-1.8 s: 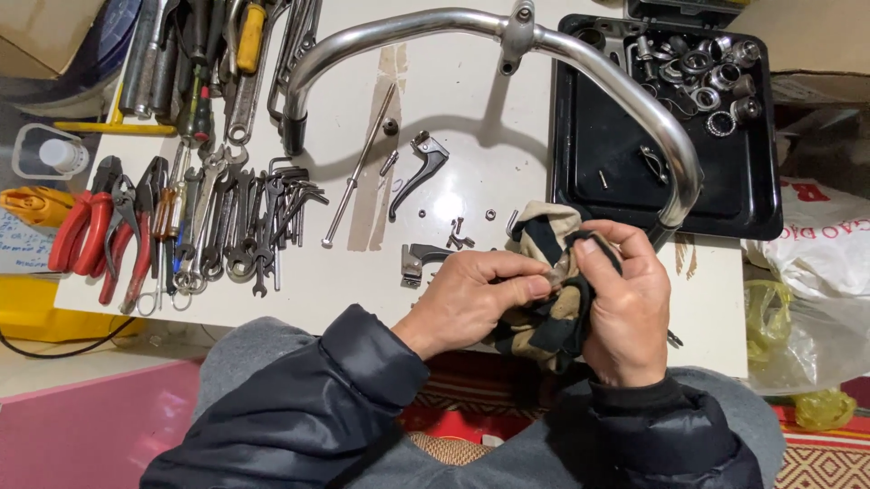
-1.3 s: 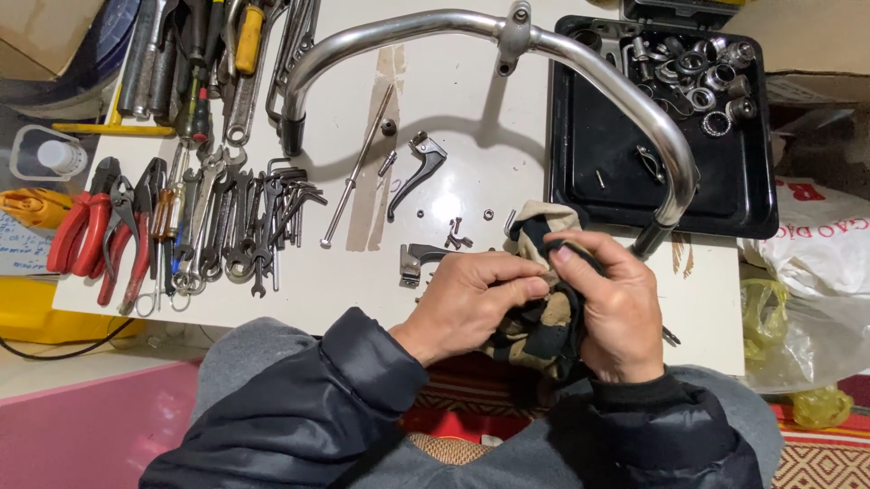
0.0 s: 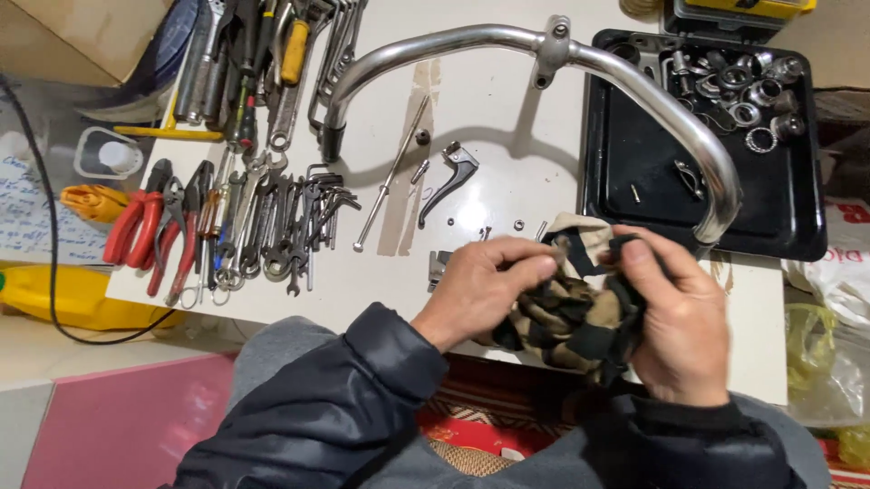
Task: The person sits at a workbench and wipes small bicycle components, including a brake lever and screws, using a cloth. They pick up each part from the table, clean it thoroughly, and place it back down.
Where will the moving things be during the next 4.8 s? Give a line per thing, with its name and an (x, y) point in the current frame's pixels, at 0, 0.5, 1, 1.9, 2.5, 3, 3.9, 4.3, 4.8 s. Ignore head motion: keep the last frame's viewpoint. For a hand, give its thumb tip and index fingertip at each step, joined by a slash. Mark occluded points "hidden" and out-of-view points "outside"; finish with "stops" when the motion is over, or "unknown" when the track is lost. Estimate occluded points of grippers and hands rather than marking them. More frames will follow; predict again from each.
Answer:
black and tan checkered cloth: (574, 299) (686, 314) (681, 300) (633, 295) (629, 286) (644, 282) (594, 302) stops
brake lever with silver clamp: (442, 262) (442, 262) (442, 262) (498, 277) (500, 285) (591, 312) (593, 316) (581, 304) (583, 327)
left hand: (544, 270)/(555, 257) (503, 213)/(504, 212) (484, 187)/(483, 184) (473, 270)/(431, 254) (457, 271)/(446, 263) (527, 275)/(539, 237) (565, 285)/(575, 251) (566, 279)/(568, 246) (569, 279)/(576, 260)
right hand: (632, 249)/(620, 231) outside/(844, 234) (806, 265)/(801, 247) (699, 239)/(702, 220) (647, 289)/(678, 237) (708, 275)/(711, 249) (589, 311)/(597, 278) (614, 291)/(610, 287) (591, 283)/(582, 292)

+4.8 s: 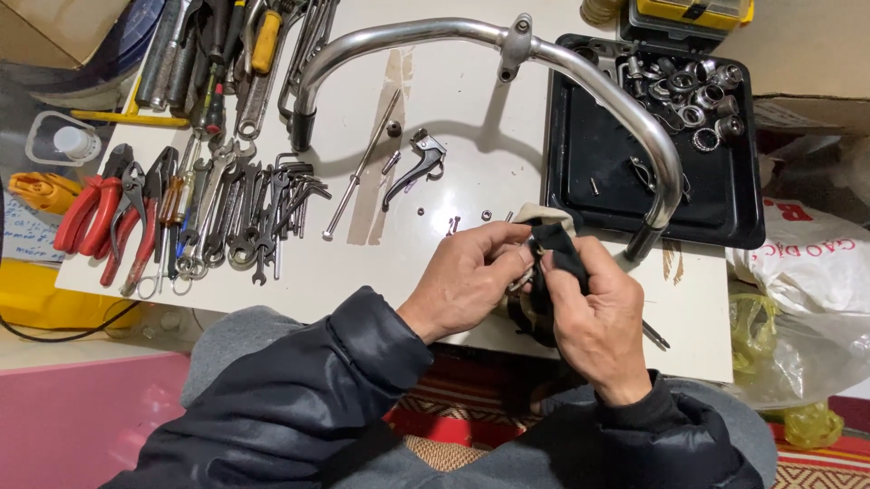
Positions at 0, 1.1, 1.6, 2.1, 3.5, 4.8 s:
black and tan checkered cloth: (546, 272) (547, 279) (547, 281) (548, 282) (550, 282) (546, 295)
brake lever with silver clamp: (526, 269) (532, 279) (527, 270) (522, 266) (528, 263) (538, 251)
left hand: (526, 255)/(534, 240) (526, 249)/(537, 246) (513, 237)/(523, 233) (518, 229)/(515, 227) (521, 264)/(526, 246) (516, 242)/(542, 246)
right hand: (546, 257)/(537, 266) (548, 277)/(542, 258) (545, 277)/(542, 257) (552, 298)/(545, 277) (556, 309)/(556, 282) (577, 312)/(582, 290)

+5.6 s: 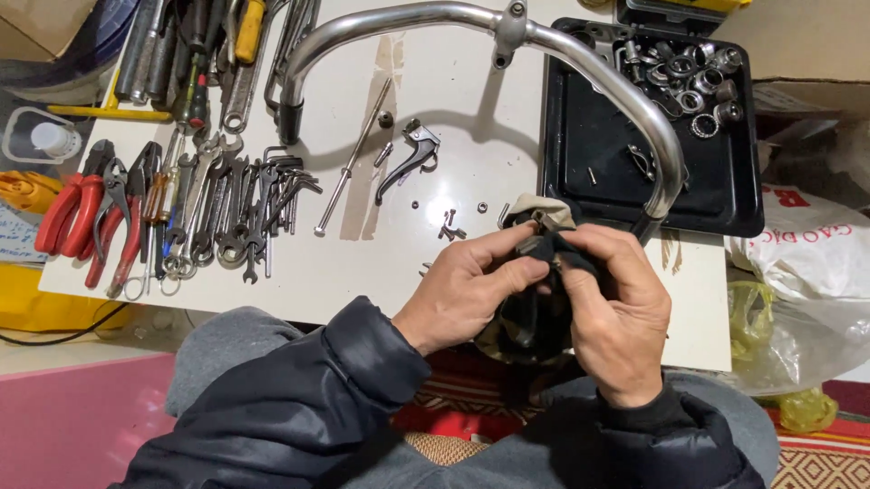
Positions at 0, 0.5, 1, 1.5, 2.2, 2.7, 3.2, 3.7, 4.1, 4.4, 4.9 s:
black and tan checkered cloth: (538, 292) (548, 282) (544, 284) (563, 293) (566, 289) (549, 283) (541, 286) (551, 283) (549, 285) (553, 281) (553, 301)
brake lever with silver clamp: (536, 247) (536, 292) (518, 292) (511, 273) (511, 273) (523, 289) (536, 283) (519, 284) (505, 291) (537, 281) (540, 271)
left hand: (534, 273)/(548, 228) (547, 275)/(559, 227) (536, 272)/(548, 237) (524, 245)/(540, 222) (529, 233)/(534, 214) (548, 265)/(539, 232) (557, 294)/(564, 251) (538, 262)/(540, 224) (528, 273)/(553, 256) (542, 281)/(553, 296) (545, 279)/(550, 268)
right hand: (567, 266)/(564, 241) (593, 254)/(592, 234) (578, 259)/(569, 242) (626, 242)/(636, 225) (629, 231)/(632, 212) (571, 257)/(560, 236) (568, 272)/(558, 249) (574, 258)/(562, 237) (561, 273)/(555, 237) (545, 254)/(553, 267) (583, 265)/(567, 253)

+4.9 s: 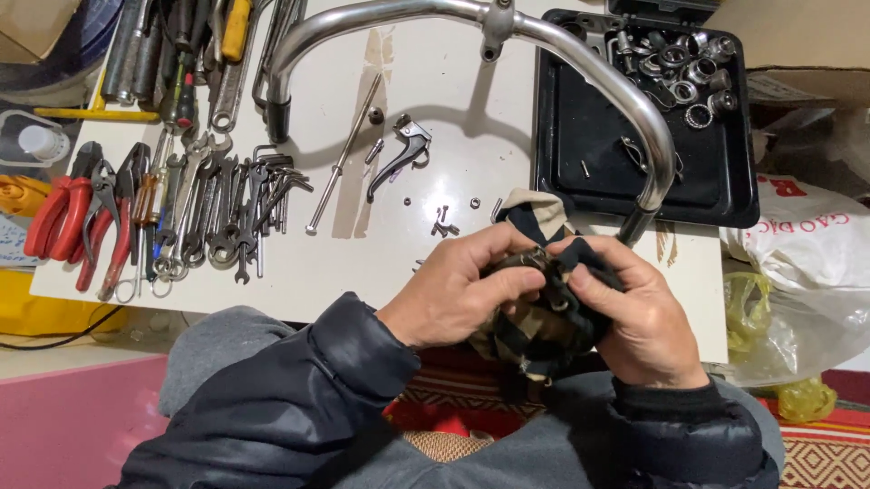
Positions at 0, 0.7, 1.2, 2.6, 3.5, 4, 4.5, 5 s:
black and tan checkered cloth: (546, 299) (541, 298) (538, 293) (557, 289) (536, 260) (539, 256) (537, 249) (533, 240)
brake lever with silver clamp: (533, 269) (536, 288) (531, 272) (513, 254) (519, 250) (533, 259) (527, 260) (511, 260)
left hand: (537, 277)/(543, 267) (532, 300)/(550, 289) (521, 272)/(538, 269) (510, 254)/(519, 235) (530, 269)/(534, 241) (533, 276)/(527, 261) (528, 275)/(514, 256) (533, 294)/(522, 299)
right hand: (576, 262)/(560, 250) (565, 283)/(565, 271) (571, 267)/(567, 255) (638, 234)/(640, 227) (543, 292)/(531, 264) (566, 279)/(562, 254) (563, 282)/(554, 254) (519, 304)/(530, 269)

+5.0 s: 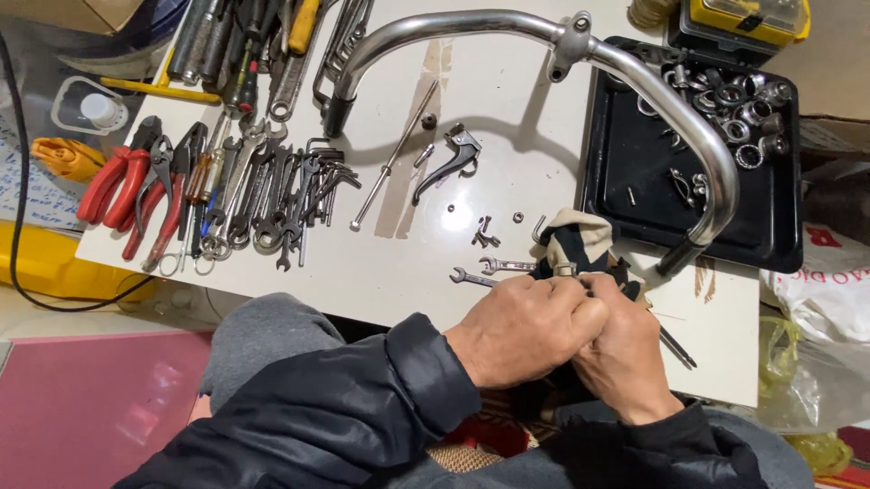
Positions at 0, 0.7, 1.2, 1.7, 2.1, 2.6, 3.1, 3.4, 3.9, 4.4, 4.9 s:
black and tan checkered cloth: (579, 255) (606, 295) (577, 315) (587, 307) (575, 312) (584, 310) (579, 306) (582, 312) (578, 312) (600, 308) (581, 312)
brake lever with silver clamp: (564, 273) (553, 277) (572, 274) (568, 267) (574, 280) (569, 271) (566, 277) (578, 282) (577, 282) (590, 295) (574, 284)
left hand: (583, 309)/(574, 313) (548, 252)/(559, 249) (563, 264)/(583, 252) (559, 254)/(567, 248) (574, 276)/(579, 262) (562, 254)/(571, 252) (565, 260)/(575, 257) (578, 278)/(587, 270) (576, 274)/(587, 266) (578, 281)/(587, 277) (571, 276)/(578, 270)
right hand: (559, 318)/(573, 283) (674, 273)/(669, 258) (607, 294)/(599, 266) (646, 280)/(627, 248) (604, 295)/(600, 276) (637, 276)/(636, 261) (599, 301)/(595, 267) (609, 295)/(614, 281) (607, 302)/(617, 279) (651, 281)/(666, 258) (601, 295)/(600, 282)

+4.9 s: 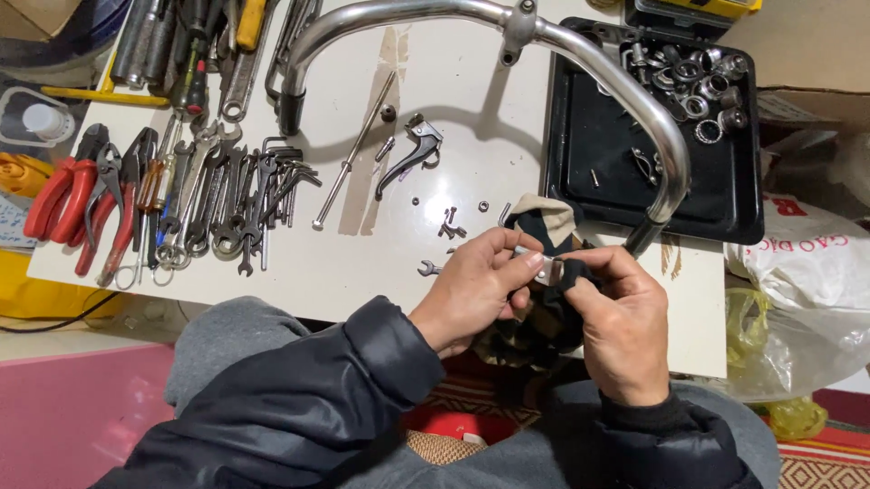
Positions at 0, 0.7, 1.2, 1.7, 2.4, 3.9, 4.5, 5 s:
black and tan checkered cloth: (546, 296) (553, 291) (563, 290) (555, 305) (554, 302) (545, 301) (561, 299) (555, 291)
brake lever with silver clamp: (538, 269) (520, 300) (531, 263) (554, 263) (536, 261) (530, 249) (522, 247) (529, 243)
left hand: (534, 261)/(542, 255) (545, 258)/(542, 258) (535, 279)/(528, 260) (560, 311)/(547, 274) (552, 281)/(557, 271) (537, 261)/(552, 245) (528, 247)/(543, 235) (546, 270)/(551, 251)
right hand: (564, 278)/(563, 265) (570, 275)/(582, 257) (613, 272)/(619, 254) (593, 295)/(606, 280) (604, 275)/(602, 252) (580, 281)/(574, 261) (625, 253)/(625, 242) (581, 281)/(577, 259)

